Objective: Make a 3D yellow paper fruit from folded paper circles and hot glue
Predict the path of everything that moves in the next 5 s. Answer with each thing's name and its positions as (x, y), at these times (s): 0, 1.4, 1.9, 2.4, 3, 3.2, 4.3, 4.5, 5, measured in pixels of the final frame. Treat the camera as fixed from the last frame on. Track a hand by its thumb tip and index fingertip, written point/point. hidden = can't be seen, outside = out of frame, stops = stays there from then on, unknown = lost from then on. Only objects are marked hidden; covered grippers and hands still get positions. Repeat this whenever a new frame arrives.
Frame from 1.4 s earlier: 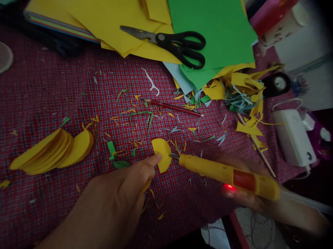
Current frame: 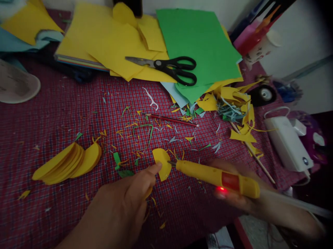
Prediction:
yellow hot glue gun: (219, 179) (218, 176) (214, 172) (204, 161) (198, 160) (200, 164) (203, 172) (204, 173) (207, 176)
folded yellow paper semicircle: (148, 193) (148, 192) hidden hidden hidden hidden (153, 135) (155, 135) (157, 134)
left hand: (138, 196)/(155, 184) (139, 195)/(156, 186) (137, 195)/(161, 181) (140, 192)/(168, 175) (144, 192)/(169, 175) (145, 192)/(170, 180) (152, 140)/(147, 145) (154, 141)/(147, 145) (155, 142)/(148, 144)
right hand: (212, 192)/(217, 189) (212, 192)/(220, 189) (210, 188)/(219, 187) (199, 177)/(207, 175) (194, 177)/(204, 174) (194, 179)/(204, 177) (196, 188)/(206, 183) (196, 188)/(203, 183) (197, 190)/(205, 186)

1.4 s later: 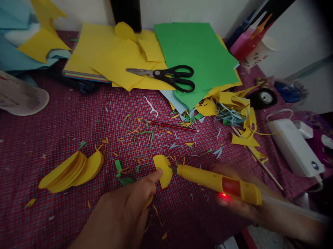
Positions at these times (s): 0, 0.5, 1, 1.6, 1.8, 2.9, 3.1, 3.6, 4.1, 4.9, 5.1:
yellow hot glue gun: (220, 183) (216, 179) (204, 167) (198, 167) (201, 170) (204, 179) (204, 180) (208, 184) (213, 194) (220, 204) (216, 195)
folded yellow paper semicircle: (149, 201) hidden hidden hidden hidden (153, 142) (155, 142) stops
left hand: (140, 204)/(157, 194) (138, 203)/(162, 189) (141, 201)/(169, 182) (145, 200)/(170, 182) (146, 200)/(170, 188) (152, 147)/(148, 152) (154, 148)/(148, 151) (155, 148)/(149, 151) (157, 150)/(147, 151) (154, 150)/(145, 151) (154, 150)/(146, 151)
right hand: (214, 201)/(222, 197) (212, 196)/(221, 195) (199, 185)/(208, 183) (194, 185)/(205, 181) (195, 187)/(205, 184) (196, 196)/(208, 191) (196, 196)/(205, 191) (198, 199)/(207, 194) (207, 210)/(213, 207) (211, 223)/(209, 208) (207, 211)/(209, 202)

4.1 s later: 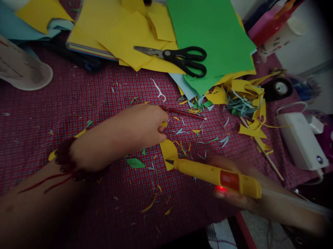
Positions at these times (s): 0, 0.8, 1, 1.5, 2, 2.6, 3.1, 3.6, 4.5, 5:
yellow hot glue gun: (218, 177) (224, 187) (221, 178) (211, 159) (210, 157) (224, 182) (218, 175) (224, 171) (213, 159) (254, 155)
right hand: (211, 191)/(217, 189) (214, 203)/(212, 190) (211, 192)/(213, 185) (204, 172)/(211, 172) (204, 172)/(211, 171) (218, 200)/(212, 187) (210, 190)/(215, 185) (217, 188)/(223, 184) (208, 175)/(214, 171) (242, 172)/(232, 149)

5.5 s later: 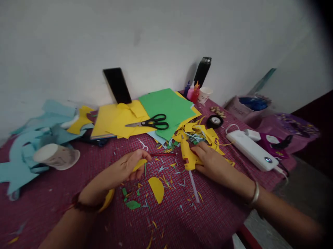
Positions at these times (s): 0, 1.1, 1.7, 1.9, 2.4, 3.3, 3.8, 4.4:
yellow hot glue gun: (189, 155) (204, 177) stops
folded yellow paper semicircle: (139, 165) (155, 247) (163, 241) (169, 235) outside (166, 244) (158, 184) (155, 186)
left hand: (144, 150)/(151, 163) (130, 202)/(168, 182) (137, 238)/(154, 228) (148, 246)/outside outside (163, 215)/(154, 231) (141, 208)/(153, 200) (147, 205)/(153, 193)
right hand: (197, 162)/(191, 153) (179, 238)/(171, 240) (172, 234)/(177, 229) (174, 231)/(179, 225) outside (181, 236)/outside (170, 181)/(160, 180) (165, 187)/(157, 186)

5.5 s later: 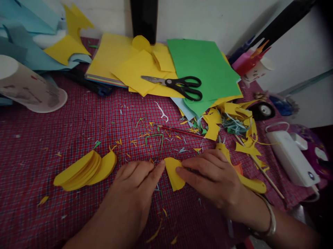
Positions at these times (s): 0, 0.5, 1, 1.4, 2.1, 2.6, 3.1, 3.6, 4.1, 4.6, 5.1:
left hand: (141, 183)/(165, 164) (144, 182)/(165, 163) (147, 180)/(166, 164) (148, 181)/(166, 163) (161, 179)/(167, 160) (164, 180)/(167, 159) (165, 180)/(167, 158) (165, 180)/(166, 157) (165, 178)/(168, 159) (159, 191)/(169, 181) (162, 190)/(168, 181)
right hand: (193, 180)/(178, 174) (190, 178)/(177, 173) (187, 177)/(177, 174) (186, 180)/(176, 175) (187, 178)/(179, 172) (187, 180)/(180, 179) (185, 187)/(181, 187) (184, 193)/(180, 197) (185, 188)/(177, 189) (186, 183)/(178, 180) (188, 179)/(182, 180)

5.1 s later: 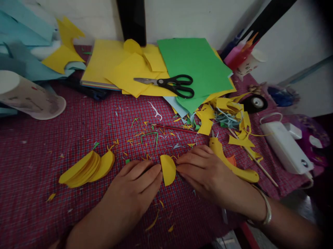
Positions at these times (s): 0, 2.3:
left hand: (157, 182)/(164, 175) (85, 171)/(85, 147)
right hand: (181, 172)/(176, 173) (228, 172)/(220, 153)

